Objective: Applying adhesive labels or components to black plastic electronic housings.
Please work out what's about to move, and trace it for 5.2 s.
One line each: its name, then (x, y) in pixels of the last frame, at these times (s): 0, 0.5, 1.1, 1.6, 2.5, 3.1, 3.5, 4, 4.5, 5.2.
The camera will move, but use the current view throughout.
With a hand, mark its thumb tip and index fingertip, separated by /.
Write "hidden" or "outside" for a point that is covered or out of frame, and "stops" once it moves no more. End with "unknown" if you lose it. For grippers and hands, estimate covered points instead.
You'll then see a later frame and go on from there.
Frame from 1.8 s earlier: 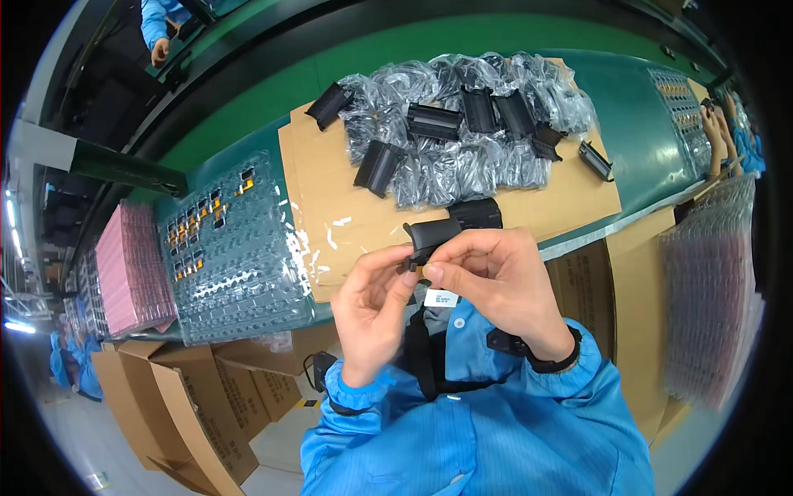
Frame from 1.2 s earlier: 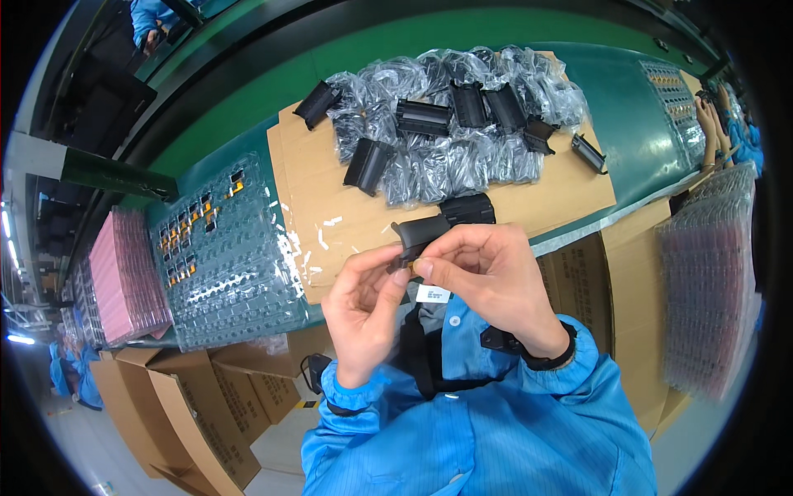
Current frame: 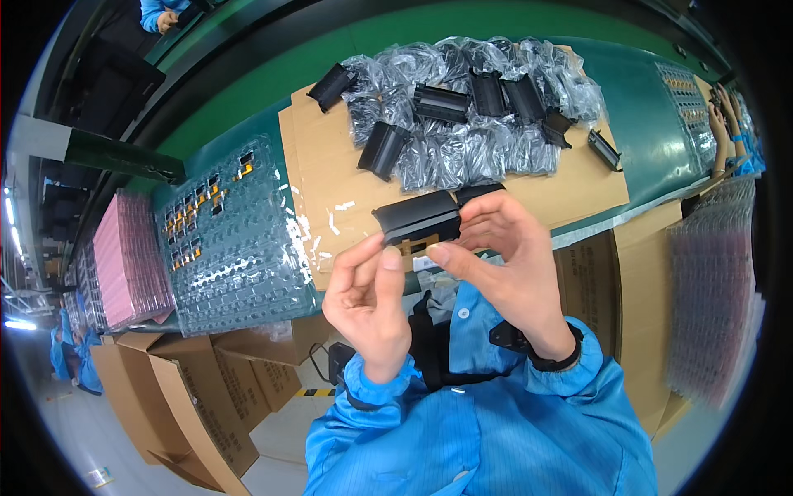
black plastic housing: (418, 218) (434, 222) (433, 222) (435, 222) (387, 233) (384, 225) (383, 225) (381, 227) (379, 230) (394, 222)
orange flex cable with white label: (419, 252) (434, 249) (431, 249) (436, 252) (389, 255) (391, 246) (388, 244) (390, 243) (384, 244) (401, 236)
left hand: (387, 256)/(377, 235) (406, 264)/(395, 243) (403, 267)/(397, 245) (393, 249)/(397, 230) (366, 255)/(340, 245) (379, 257)/(370, 248) (372, 263)/(367, 248) (385, 257)/(389, 249) (318, 251)/(315, 250) (377, 239)/(368, 224)
right hand: (435, 253)/(460, 219) (426, 254)/(428, 224) (423, 251)/(421, 226) (449, 220)/(429, 224) (404, 259)/(402, 248) (403, 254)/(401, 256) (403, 254)/(403, 258) (401, 261)/(401, 260) (405, 261)/(407, 267) (437, 254)/(418, 247)

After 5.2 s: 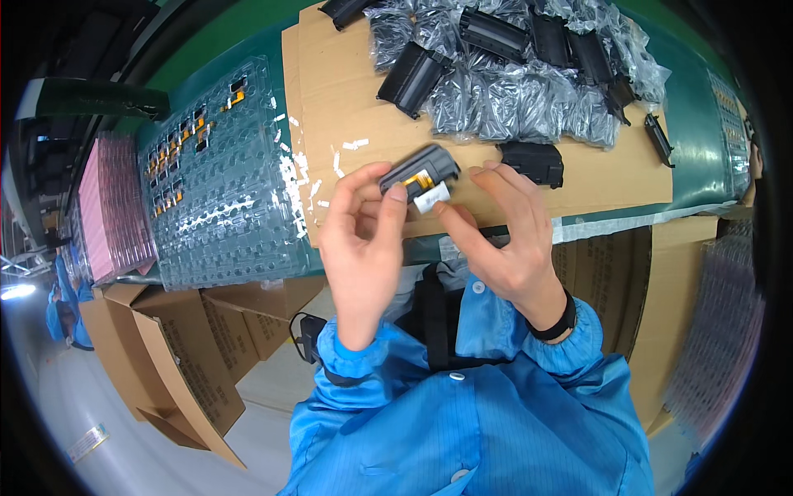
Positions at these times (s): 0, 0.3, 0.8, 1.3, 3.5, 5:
black plastic housing: (419, 171) (421, 194) (433, 190) (445, 195) outside outside
orange flex cable with white label: (426, 190) (418, 209) (427, 217) (443, 214) outside hidden
left hand: (397, 190)/(385, 170) (385, 202)/(383, 176) (392, 219)/(391, 182) (415, 211)/(400, 182) (333, 281)/(345, 289) (212, 106)/(207, 113)
right hand: (467, 218)/(449, 207) (459, 228)/(440, 221) (452, 226)/(459, 207) (459, 225)/(475, 194) outside (401, 175)/(412, 140)

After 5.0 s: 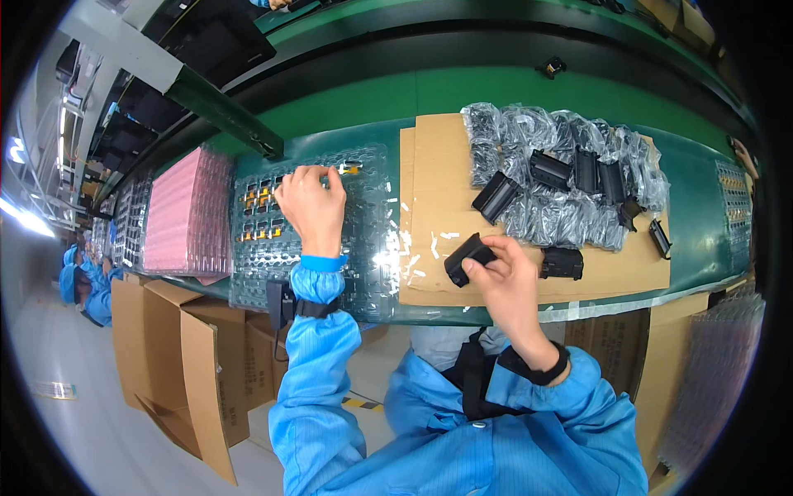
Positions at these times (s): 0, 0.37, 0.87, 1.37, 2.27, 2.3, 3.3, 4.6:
black plastic housing: (468, 259) (491, 247) (491, 247) (491, 247) (478, 251) (478, 253) (509, 272) (507, 275)
orange flex cable with white label: (347, 167) (373, 205) (452, 320) (452, 300) (520, 302) (522, 302) (505, 305) (502, 294)
left hand: (332, 170)/(325, 175) (348, 230)/(347, 232) (413, 334)/(402, 310) (442, 319)/(441, 304) (465, 269)/(442, 261) (467, 271)/(443, 262) (476, 301)/(478, 266) (475, 298)/(472, 264)
right hand: (476, 261)/(487, 238) (446, 256)/(416, 286) (454, 318)/(438, 331) (457, 304)/(447, 318) (518, 318)/(521, 309) (521, 316)/(525, 307) (499, 299)/(498, 314) (494, 299)/(497, 274)

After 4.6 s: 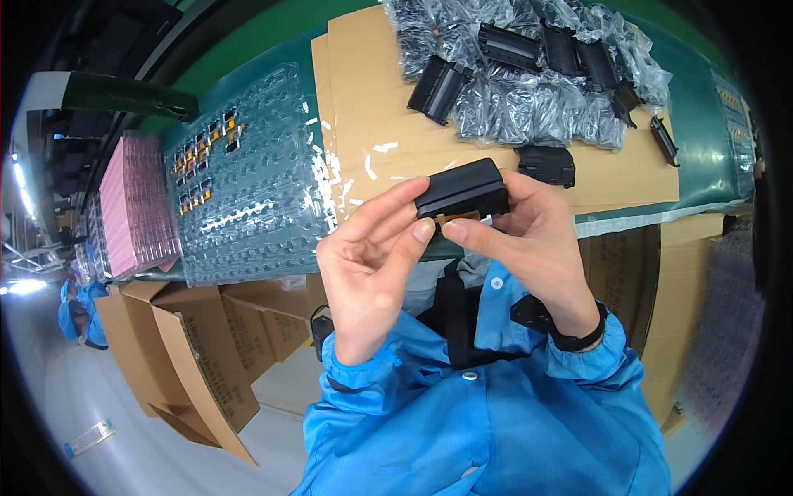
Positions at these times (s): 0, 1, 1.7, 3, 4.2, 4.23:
black plastic housing: (461, 192) (447, 189) (454, 196) (427, 178) stops
orange flex cable with white label: (456, 222) (447, 221) (457, 229) (432, 203) (437, 197) (437, 197)
left hand: (426, 228)/(414, 181) (410, 212)/(395, 161) (424, 214)/(398, 177) (398, 198)/(385, 199) (426, 210)/(432, 201) (425, 211)/(432, 202)
right hand: (452, 227)/(453, 191) (467, 200)/(458, 192) (494, 195)/(468, 206) (444, 217)/(436, 221) (443, 217)/(451, 220) (443, 217)/(451, 220)

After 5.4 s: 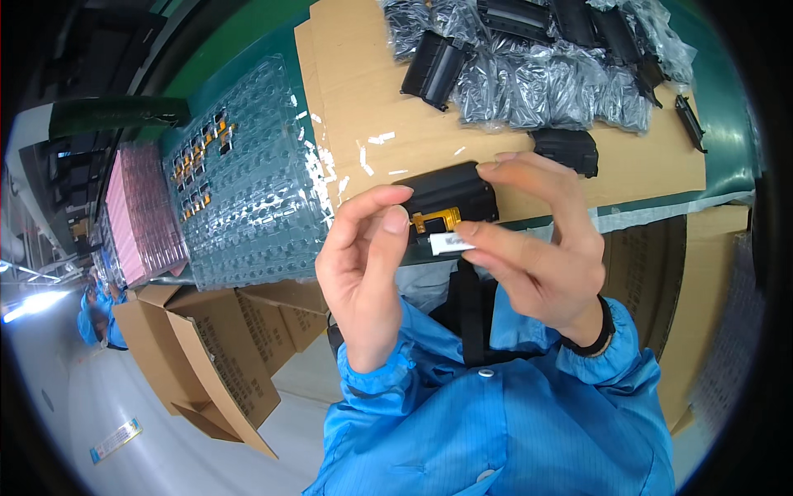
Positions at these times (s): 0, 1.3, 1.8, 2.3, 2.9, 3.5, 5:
black plastic housing: (446, 198) (451, 185) (460, 182) outside outside outside hidden
orange flex cable with white label: (445, 231) (459, 208) (435, 213) outside outside hidden hidden
orange flex cable with white label: (226, 143) (226, 143) (226, 143) (226, 143) (226, 143) hidden (242, 164)
left hand: (393, 214)/(396, 188) (435, 202)/(396, 166) (455, 210)/(380, 171) (441, 217)/(439, 202) (201, 190)/(197, 181) (241, 127)/(226, 133) (235, 184)/(225, 183)
right hand: (475, 254)/(478, 230) (472, 188)/(468, 193) (483, 201)/(486, 195) outside (444, 22)/(406, 2) (417, 127)/(378, 95) (497, 208)/(478, 161)

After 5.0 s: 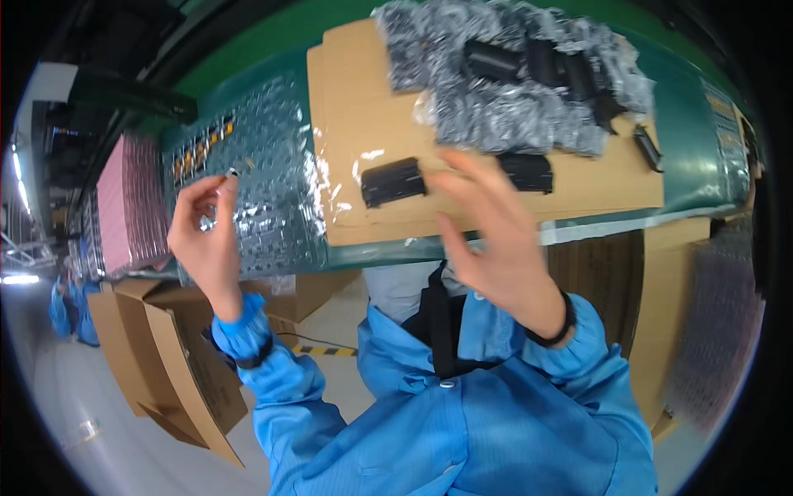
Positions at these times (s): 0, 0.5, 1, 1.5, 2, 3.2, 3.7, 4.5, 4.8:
black plastic housing: (394, 182) (394, 182) (394, 182) (394, 182) (394, 182) (394, 182) (434, 202) (433, 208) (408, 206)
orange flex cable with white label: (239, 169) (393, 287) (391, 259) (379, 258) (386, 259) (432, 296) (432, 246) (432, 249) (409, 234)
left hand: (230, 186)/(221, 184) (374, 292)/(384, 295) (373, 276)/(342, 251) (373, 273)/(356, 273) (387, 280)/(351, 259) (338, 216)/(324, 209) (407, 231)/(400, 197) (416, 246)/(406, 210) (380, 239)/(378, 209)
right hand: (453, 218)/(437, 176) (396, 258)/(383, 259) (402, 249)/(392, 243) (413, 251)/(390, 256) (401, 266)/(396, 249) (432, 283)/(426, 282) (437, 229)/(429, 234) (433, 234)/(429, 236) (449, 224)/(463, 208)

